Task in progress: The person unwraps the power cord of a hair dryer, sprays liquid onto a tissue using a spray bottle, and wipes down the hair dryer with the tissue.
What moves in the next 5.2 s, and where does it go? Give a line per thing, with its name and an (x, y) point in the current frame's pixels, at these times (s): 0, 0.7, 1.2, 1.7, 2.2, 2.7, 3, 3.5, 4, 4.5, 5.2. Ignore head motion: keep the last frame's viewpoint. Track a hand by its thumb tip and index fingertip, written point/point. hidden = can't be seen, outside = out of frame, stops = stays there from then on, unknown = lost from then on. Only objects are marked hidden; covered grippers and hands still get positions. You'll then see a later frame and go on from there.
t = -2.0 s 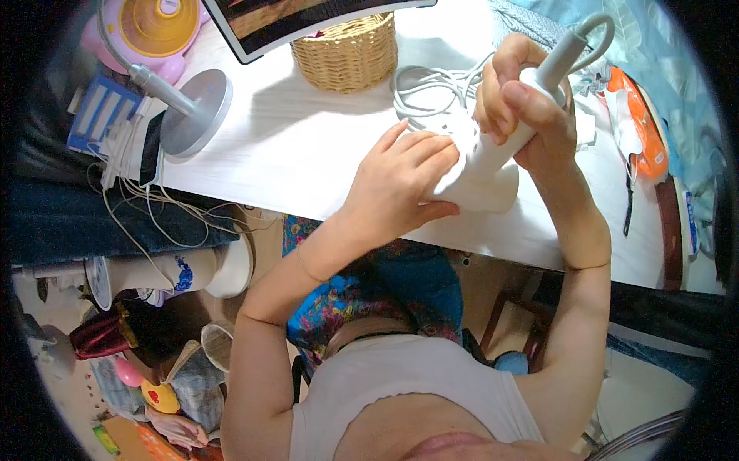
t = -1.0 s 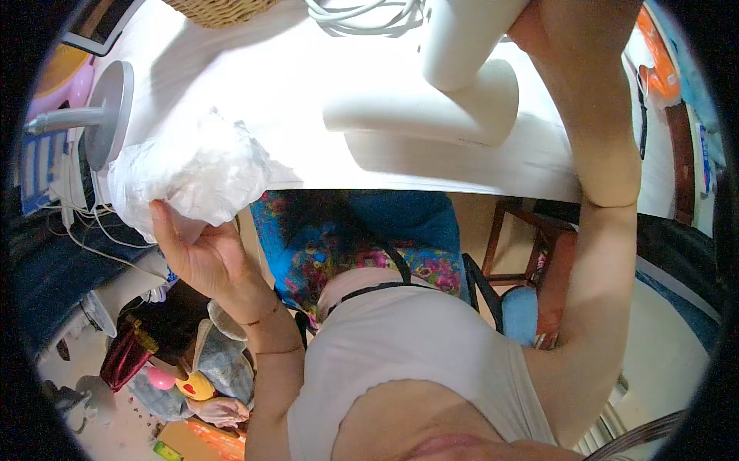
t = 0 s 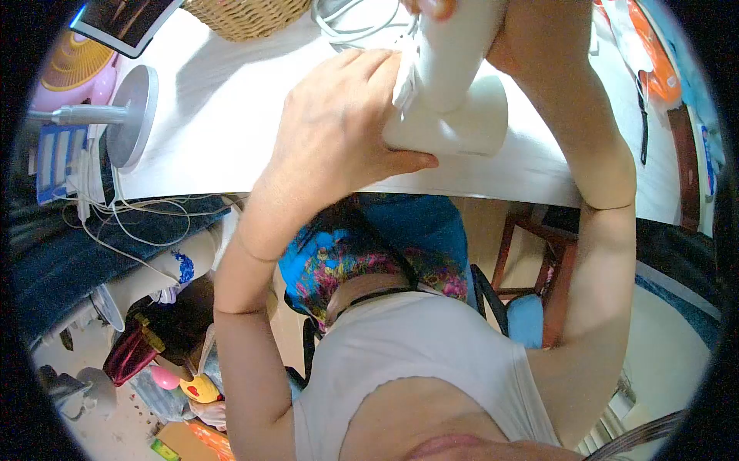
white hair dryer: (446, 83) (434, 79) (435, 81) (442, 89) (423, 77) (426, 62) (424, 63) (430, 69) (417, 95) (430, 86) (445, 83)
white tissue: (404, 81) (289, 173) (313, 128) (363, 114) (387, 111) (410, 118) (412, 118) (408, 109) (410, 92) (412, 154) (258, 172)
left hand: (417, 148)/(408, 77) (186, 194)/(225, 133) (268, 129)/(280, 94) (361, 142)/(357, 83) (399, 140)/(395, 63) (397, 155)/(405, 103) (396, 159)/(403, 96) (409, 150)/(405, 69) (397, 170)/(402, 107) (393, 157)/(403, 118) (252, 167)/(245, 149)

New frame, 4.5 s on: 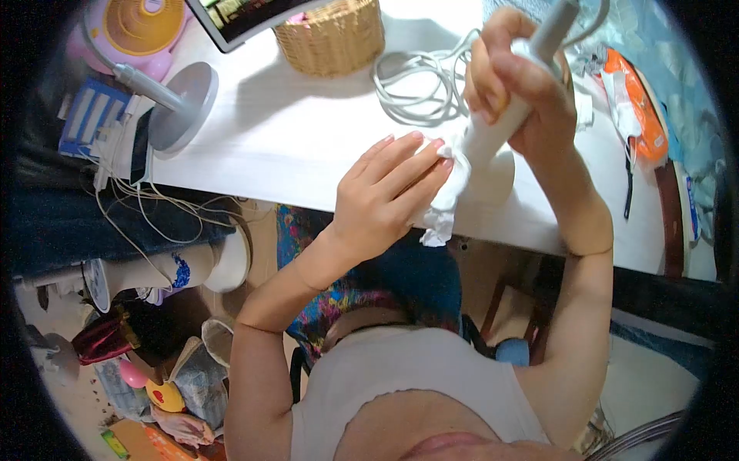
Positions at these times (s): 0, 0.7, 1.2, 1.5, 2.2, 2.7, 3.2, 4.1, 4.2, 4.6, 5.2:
white hair dryer: (482, 146) (485, 146) (488, 147) (484, 138) (484, 142) (454, 135) (456, 127) (448, 130) stops
white tissue: (446, 194) (315, 188) (429, 154) (425, 194) (370, 146) (388, 136) (384, 134) (378, 140) stops
small clear spray bottle: (587, 60) (587, 60) (587, 60) (587, 60) (587, 60) (587, 60) (580, 62) (486, 207) (505, 201) (515, 132) (504, 193)
left hand: (430, 195)/(445, 166) (314, 181)/(305, 167) (429, 186)/(439, 130) (420, 190)/(426, 166) (404, 197)/(377, 148) (427, 214)/(416, 153) (423, 205)/(410, 138) (412, 195)/(402, 136) stops
right hand: (513, 54)/(490, 57) (524, 39)/(488, 40) (512, 40)/(481, 48) (514, 15)/(490, 20) (516, 38)/(473, 12) (570, 55)/(571, 55) (575, 49)/(606, 52) (465, 213)/(507, 126) (480, 193)/(520, 119) (486, 121)/(513, 40) (493, 191)/(500, 134)

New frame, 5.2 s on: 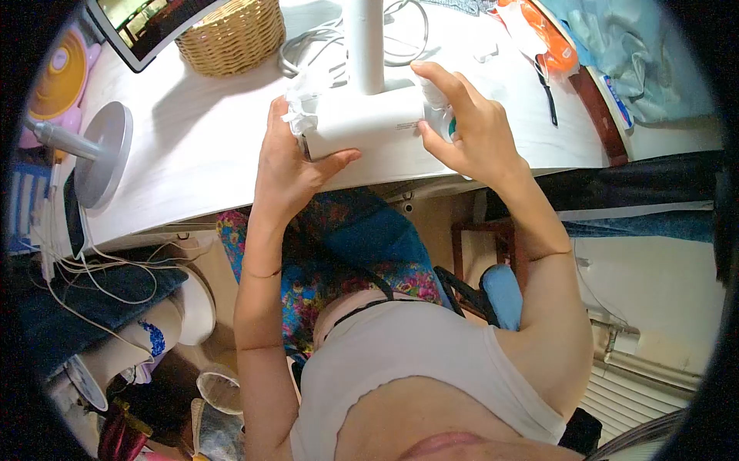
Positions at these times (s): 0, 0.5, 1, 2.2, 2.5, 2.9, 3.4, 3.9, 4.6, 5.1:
white hair dryer: (366, 75) (365, 72) (365, 73) (392, 84) (391, 81) (399, 62) (413, 80) (424, 83) (405, 71) (398, 73)
white tissue: (301, 106) (297, 109) (298, 111) (354, 98) (364, 122) (385, 131) (351, 137) (389, 165) (367, 117) (411, 169)
small clear spray bottle: (440, 113) (508, 62) (471, 1) outside stops
left hand: (357, 152)/(324, 96) (355, 155)/(331, 106) (354, 153)/(327, 100) (349, 172)/(337, 139) (350, 141)/(358, 89) (359, 152)/(379, 128) (363, 149)/(356, 92) (373, 153)/(376, 147) (372, 156)/(374, 100) (386, 166)/(405, 143)
right hand: (427, 122)/(420, 64) (491, 45)/(521, 11) outside outside/(366, 20) outside/(367, 16) outside outside outside outside outside

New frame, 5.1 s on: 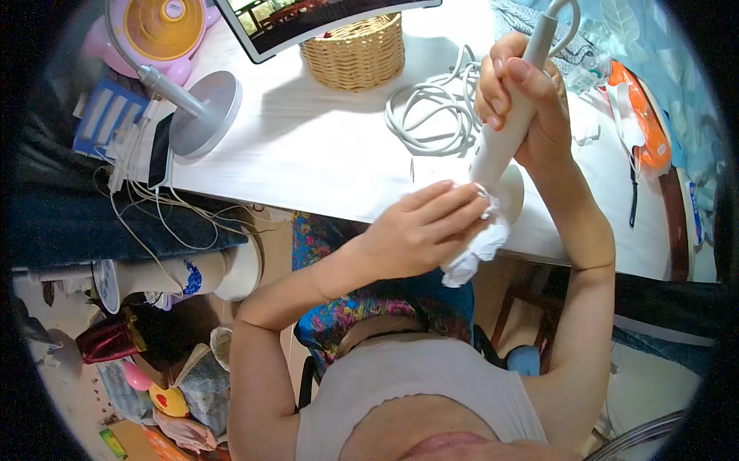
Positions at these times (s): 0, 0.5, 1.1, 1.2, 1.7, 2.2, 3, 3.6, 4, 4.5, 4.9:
white hair dryer: (490, 164) (492, 172) (462, 165) (441, 161) (402, 143) (421, 157) (411, 159) (397, 159) (397, 159) (393, 155) (394, 161)
white tissue: (479, 242) (530, 215) (488, 190) (472, 183) (455, 169) (446, 159) (429, 143) (432, 154) (431, 163) (426, 163) (425, 182)
left hand: (459, 231)/(482, 216) (492, 208)/(501, 173) (447, 222)/(469, 192) (429, 208)/(447, 178) (424, 209)/(433, 165) (429, 238)/(391, 169) (437, 230)/(392, 182) (417, 229)/(377, 183) (415, 225)/(376, 181) (413, 226)/(372, 179) (419, 228)/(372, 181)
right hand: (519, 60)/(498, 66) (514, 86)/(476, 87) (445, 71)/(410, 68) (400, 75)/(359, 78) (449, 194)/(447, 138) (448, 189)/(449, 168) (431, 150)/(417, 135) (444, 168)/(450, 161) (441, 169)/(452, 164) (440, 167)/(451, 164) (442, 187)/(448, 180)

